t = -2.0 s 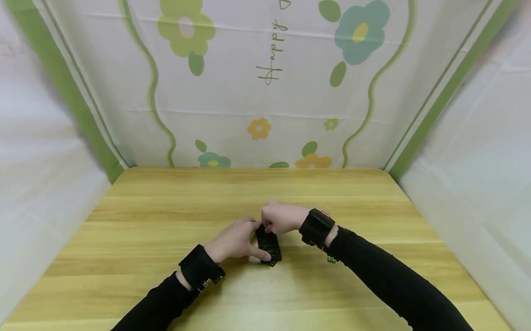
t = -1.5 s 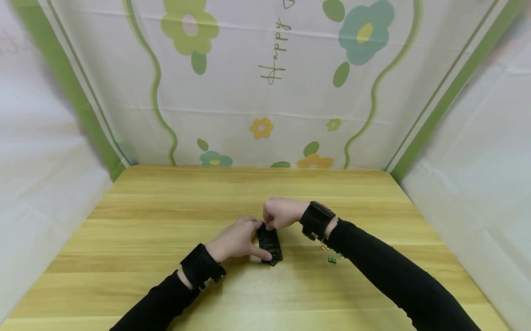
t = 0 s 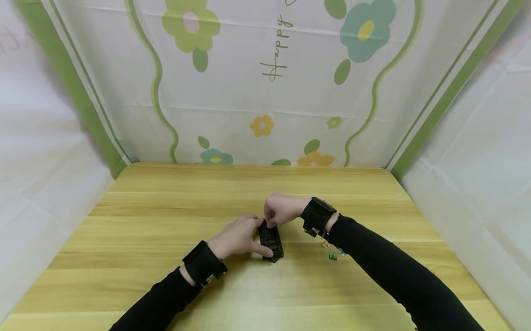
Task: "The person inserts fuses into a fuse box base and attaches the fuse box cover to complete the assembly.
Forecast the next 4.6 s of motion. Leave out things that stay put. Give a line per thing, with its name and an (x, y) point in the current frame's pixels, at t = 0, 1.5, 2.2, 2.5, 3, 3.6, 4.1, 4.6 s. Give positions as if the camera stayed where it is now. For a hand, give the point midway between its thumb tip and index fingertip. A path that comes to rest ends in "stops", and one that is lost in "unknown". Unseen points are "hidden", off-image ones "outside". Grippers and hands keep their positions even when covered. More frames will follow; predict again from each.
right hand: (269, 229) (269, 229) (271, 229) (272, 228) (270, 229) (272, 227) (284, 216) (303, 212)

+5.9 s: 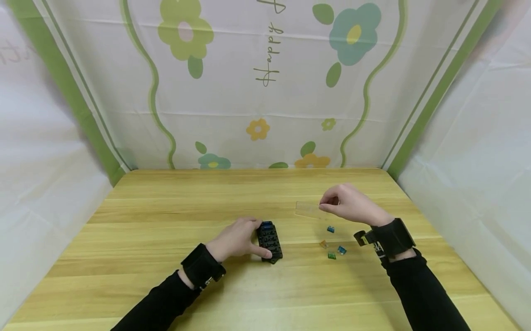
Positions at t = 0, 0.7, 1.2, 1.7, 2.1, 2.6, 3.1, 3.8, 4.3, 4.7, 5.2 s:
right hand: (321, 210) (327, 212) (326, 221) (326, 224) (327, 226) (335, 228) (336, 226) (336, 228) stops

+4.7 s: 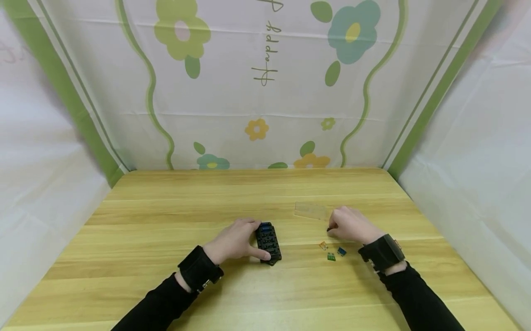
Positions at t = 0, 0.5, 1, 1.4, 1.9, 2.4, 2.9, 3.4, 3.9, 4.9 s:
blue blade fuse: (329, 230) (329, 230) (329, 230) (330, 229) (331, 228) (331, 226) (331, 225) (329, 222) (326, 223) (307, 223)
right hand: (335, 234) (335, 233) (337, 230) (338, 229) (339, 228) (339, 227) (337, 227) (335, 226) (329, 229) (307, 229)

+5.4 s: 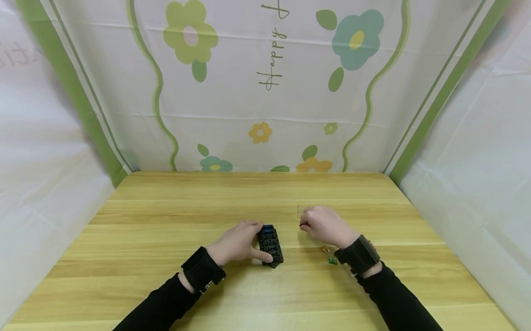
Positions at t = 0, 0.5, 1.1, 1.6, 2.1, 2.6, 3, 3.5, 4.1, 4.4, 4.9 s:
blue blade fuse: (302, 225) (295, 224) (282, 226) (273, 229) (269, 231) (269, 231) (269, 231) (268, 232) hidden hidden hidden
right hand: (302, 230) (293, 229) (281, 230) (272, 234) (268, 237) stops

